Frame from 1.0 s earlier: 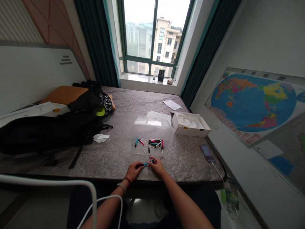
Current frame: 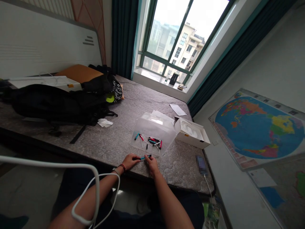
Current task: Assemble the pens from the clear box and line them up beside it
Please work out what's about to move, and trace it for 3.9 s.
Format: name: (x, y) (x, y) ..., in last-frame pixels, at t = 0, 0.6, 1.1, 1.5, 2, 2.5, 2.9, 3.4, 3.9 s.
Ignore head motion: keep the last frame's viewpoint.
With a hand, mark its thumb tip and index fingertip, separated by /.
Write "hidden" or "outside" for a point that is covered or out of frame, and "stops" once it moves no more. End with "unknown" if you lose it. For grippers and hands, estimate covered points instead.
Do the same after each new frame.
teal pen with black grip: (145, 157) (146, 155) (138, 150) (129, 149) (131, 148) stops
left hand: (141, 160)/(141, 159) (141, 160)/(142, 158) (136, 154)/(138, 154) (132, 151)/(132, 150) stops
right hand: (146, 155)/(145, 157) (144, 156)/(144, 158) (142, 163)/(141, 159) (155, 148)/(153, 148) (158, 140)/(157, 142) (158, 142)/(158, 143) (157, 142)/(157, 143) (156, 141)/(155, 143) (154, 139)/(155, 141)

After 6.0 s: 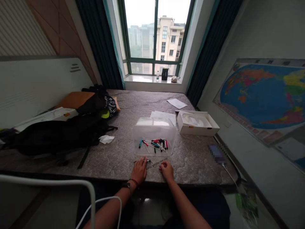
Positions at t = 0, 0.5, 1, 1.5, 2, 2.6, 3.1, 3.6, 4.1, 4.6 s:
left hand: (144, 168)/(147, 158) (138, 167)/(141, 160) stops
right hand: (162, 165)/(161, 164) (162, 163)/(163, 164) (162, 163)/(163, 164) (161, 163)/(160, 164) (160, 163)/(159, 165) (159, 163)/(159, 165) (159, 164)/(158, 166) (158, 164)/(158, 166) (165, 165)/(165, 167) (183, 163)/(187, 156)

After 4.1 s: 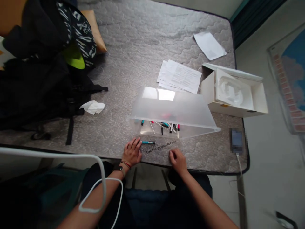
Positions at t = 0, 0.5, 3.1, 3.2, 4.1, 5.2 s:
right hand: (174, 153)/(172, 153) (194, 150)/(201, 142) unknown

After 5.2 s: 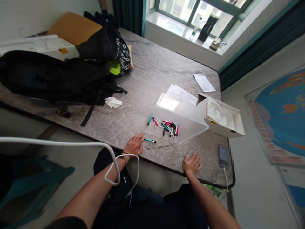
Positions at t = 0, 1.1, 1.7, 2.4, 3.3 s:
teal pen with black grip: (150, 141) (150, 141) (154, 145) (130, 122) (133, 125)
left hand: (142, 146)/(146, 138) (145, 143)/(147, 138) (149, 148)/(150, 146) (127, 124)/(126, 125) (151, 143)/(151, 141)
right hand: (189, 157)/(196, 152) (184, 155)/(182, 151) (160, 145)/(160, 144) (174, 137)/(172, 137) (168, 135)/(167, 135)

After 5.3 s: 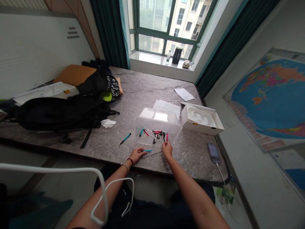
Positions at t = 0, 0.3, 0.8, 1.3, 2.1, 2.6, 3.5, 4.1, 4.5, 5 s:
thin white pen refill: (163, 139) (156, 152) (158, 156) (159, 155) (163, 148) (161, 150) stops
right hand: (162, 143)/(162, 144) (161, 157)/(160, 157) (162, 160)/(162, 160) (163, 159)/(162, 156) (163, 157)/(160, 153) (163, 141)/(161, 140) (157, 137)/(158, 138) (147, 144)/(149, 146) (147, 146)/(146, 148) (163, 139)/(162, 138)

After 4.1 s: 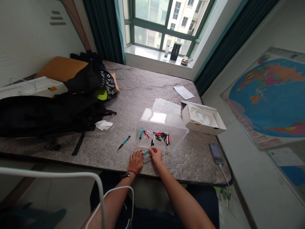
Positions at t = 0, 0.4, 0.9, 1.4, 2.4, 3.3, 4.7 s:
thin white pen refill: (164, 153) (164, 153) (164, 153) (164, 153) (164, 153) (159, 151) (150, 146)
right hand: (149, 148)/(150, 149) (148, 151)/(147, 152) (165, 141)/(163, 140) (163, 142)/(162, 141) (149, 149)/(149, 149) (157, 146)/(157, 149) (149, 147)/(147, 150)

